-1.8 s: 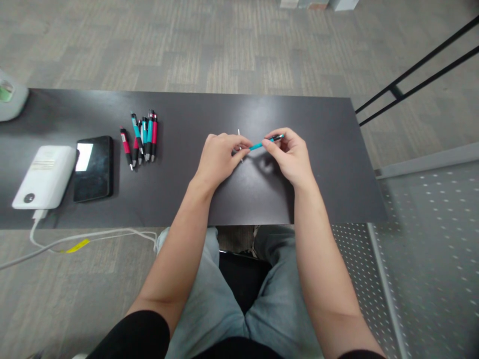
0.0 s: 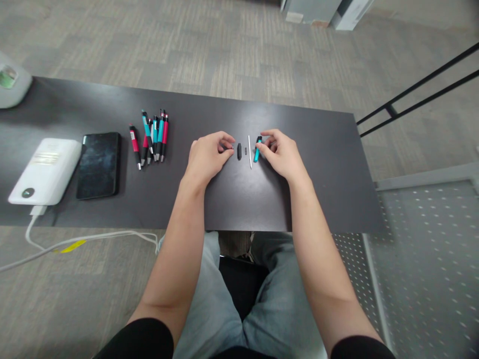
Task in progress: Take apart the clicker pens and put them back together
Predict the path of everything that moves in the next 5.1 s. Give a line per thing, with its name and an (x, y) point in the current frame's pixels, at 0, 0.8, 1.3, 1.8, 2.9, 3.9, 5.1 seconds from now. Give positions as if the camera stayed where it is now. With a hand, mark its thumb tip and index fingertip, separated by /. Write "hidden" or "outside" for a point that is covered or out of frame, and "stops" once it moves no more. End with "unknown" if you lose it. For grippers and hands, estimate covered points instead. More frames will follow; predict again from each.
teal pen barrel: (257, 150) (274, 154) (294, 163) (302, 139) (285, 141) (258, 151) (260, 151)
white ink refill: (250, 152) (249, 150) (272, 158) (259, 136) (258, 138) (246, 134) (245, 130)
left hand: (229, 154)/(234, 147) (254, 165)/(248, 162) (251, 163)/(251, 166) (236, 137)/(237, 138) (252, 135)/(242, 138) (252, 121)/(235, 128) (250, 118)/(239, 121)
right hand: (257, 146)/(257, 137) (271, 158)/(270, 146) (290, 164)/(297, 150) (301, 132)/(311, 136) (284, 137)/(296, 140) (250, 151)/(250, 151) (251, 147)/(250, 150)

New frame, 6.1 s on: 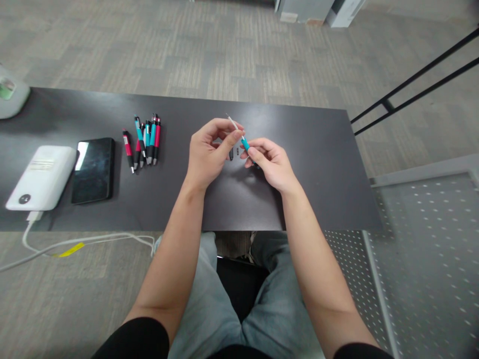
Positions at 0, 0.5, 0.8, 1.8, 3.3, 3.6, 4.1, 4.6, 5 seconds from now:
teal pen barrel: (249, 151) (249, 150) (239, 141) (229, 145) (232, 149) (225, 135) (222, 134) (224, 137) (227, 143)
white ink refill: (237, 127) (236, 123) (221, 112) (249, 133) (251, 137) (237, 117) (235, 116) (238, 121) (246, 131)
black pen grip section: (231, 155) (231, 155) (231, 155) (231, 155) (231, 155) (231, 155) (237, 151) (253, 140) (274, 127)
small pen spring: (238, 152) (238, 152) (238, 152) (272, 125) (258, 133) (243, 108) (240, 107) (243, 114) (252, 125)
left hand: (250, 126)/(236, 133) (259, 143)/(246, 142) (244, 127)/(238, 129) (244, 146)/(240, 145) (251, 150)/(243, 150) (238, 134)/(230, 136) (234, 132)/(228, 133) (231, 139)/(231, 136) (235, 145)/(236, 143)
right hand: (239, 149)/(244, 149) (241, 149)/(245, 150) (245, 135)/(246, 143) (270, 119)/(273, 121) (241, 138)/(254, 123) (234, 148)/(242, 139) (234, 157)/(236, 155) (245, 146)/(258, 150) (277, 126)/(281, 126)

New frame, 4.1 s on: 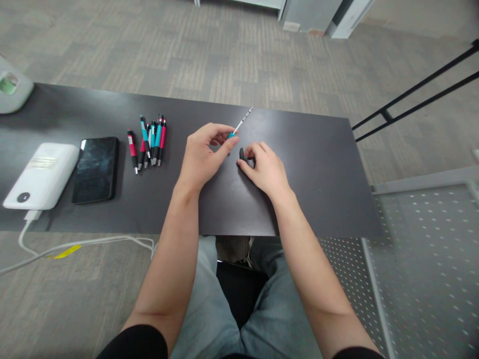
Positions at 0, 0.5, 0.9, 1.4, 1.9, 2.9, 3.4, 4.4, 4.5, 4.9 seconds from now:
teal pen barrel: (228, 138) (230, 140) (232, 147) (238, 153) (237, 156) (237, 154) (237, 155) (236, 155) (237, 154) (238, 151)
white ink refill: (242, 121) (244, 125) (252, 135) (259, 143) (256, 148) hidden hidden hidden hidden hidden
black pen grip section: (242, 155) (258, 145) (280, 133) (283, 134) (271, 142) (258, 151) (258, 154) (257, 155) (258, 153) (259, 150)
small pen spring: (249, 113) (250, 119) (258, 130) (267, 139) hidden hidden hidden hidden hidden hidden
left hand: (241, 136)/(234, 137) (237, 143)/(236, 140) (240, 150)/(242, 147) (249, 156)/(248, 154) (254, 157)/(249, 157) (256, 158)/(249, 156) (255, 160)/(247, 159) (257, 159)/(247, 158) (256, 157)/(247, 157) (251, 154)/(245, 153)
right hand: (238, 161)/(240, 159) (250, 150)/(262, 154) (284, 132)/(286, 132) (289, 129)/(286, 125) (272, 134)/(276, 133) (255, 146)/(268, 152) (250, 145)/(270, 158) (254, 152)/(265, 158) (255, 151)/(267, 157) (252, 143)/(269, 155)

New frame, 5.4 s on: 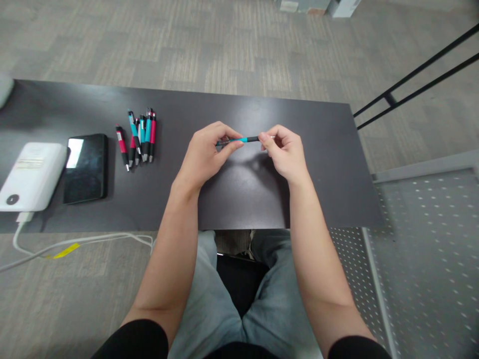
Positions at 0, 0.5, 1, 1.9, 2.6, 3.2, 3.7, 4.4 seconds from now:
teal pen barrel: (233, 143) (234, 150) (235, 148) (246, 146) (228, 135) (227, 133) (250, 127) (341, 140)
white ink refill: hidden hidden hidden (270, 122) (211, 83) (205, 84) (202, 125) (285, 152)
black pen grip section: (254, 139) (253, 143) (256, 140) (261, 131) (216, 98) (211, 99) (215, 126) (298, 149)
left hand: (246, 141)/(240, 145) (250, 151)/(239, 153) (251, 151)/(244, 150) (263, 149)/(249, 153) (242, 109)/(229, 128) (241, 110)/(225, 129) (252, 106)/(235, 136) (248, 106)/(242, 131)
right hand: (246, 130)/(265, 144) (245, 133)/(264, 145) (253, 131)/(260, 138) (247, 125)/(254, 137) (228, 162)/(229, 136) (233, 164)/(229, 137) (270, 126)/(253, 124) (388, 104)/(335, 144)

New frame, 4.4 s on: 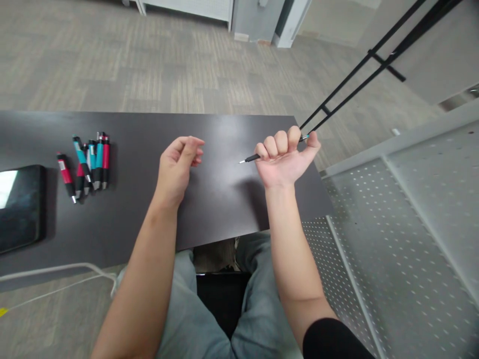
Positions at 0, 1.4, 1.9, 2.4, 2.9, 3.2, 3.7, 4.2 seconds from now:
teal pen barrel: (283, 147) (276, 149) (268, 150) (269, 150) (273, 149) (273, 149) (277, 146) (259, 139)
white ink refill: (242, 162) (237, 168) (237, 168) (236, 168) (235, 168) (235, 169) (239, 166) (221, 161)
black pen grip section: (252, 158) (248, 163) (241, 165) (242, 164) (244, 163) (245, 163) (249, 161) (232, 154)
small pen tip cone: hidden hidden (186, 162) hidden hidden hidden (186, 165) (200, 152)
left hand: (197, 126)/(199, 147) (242, 171)/(233, 168) (240, 170)/(233, 170) (239, 173)/(232, 173) (236, 163)/(223, 166) (239, 177)/(228, 170) (197, 168)/(193, 159) (211, 153)/(194, 153)
right hand: (302, 119)/(282, 150) (308, 120)/(278, 150) (301, 117)/(271, 152) (310, 113)/(274, 152) (291, 127)/(269, 152) (282, 128)/(267, 151) (312, 119)/(281, 149) (283, 121)/(253, 138)

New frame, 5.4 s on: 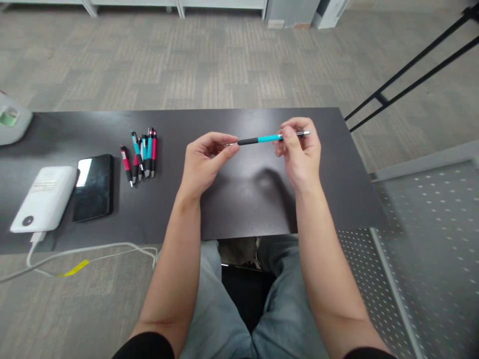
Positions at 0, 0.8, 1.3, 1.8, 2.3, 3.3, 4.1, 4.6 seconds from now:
teal pen barrel: (280, 137) (275, 147) (278, 149) (279, 145) (270, 150) (241, 148) (242, 148) (248, 152)
white ink refill: hidden hidden hidden (243, 134) (238, 134) (212, 123) (214, 127) (236, 145)
black pen grip section: (248, 142) (250, 147) (252, 148) (256, 138) (250, 140) (223, 132) stops
small pen tip cone: (234, 145) (238, 148) (240, 148) hidden hidden hidden (231, 160) (231, 160)
left hand: (248, 147)/(232, 144) (250, 151)/(237, 149) (248, 149)/(237, 148) (228, 165)/(234, 162) (238, 160)/(236, 156) (234, 121)/(226, 136) (235, 127)/(223, 142) (236, 123)/(223, 143)
right hand: (283, 125)/(280, 132) (262, 149)/(270, 151) (265, 143)/(276, 154) (266, 141)/(274, 147) (262, 136)/(267, 153) (224, 151)/(233, 161) (224, 149)/(233, 153) (225, 151)/(236, 148)

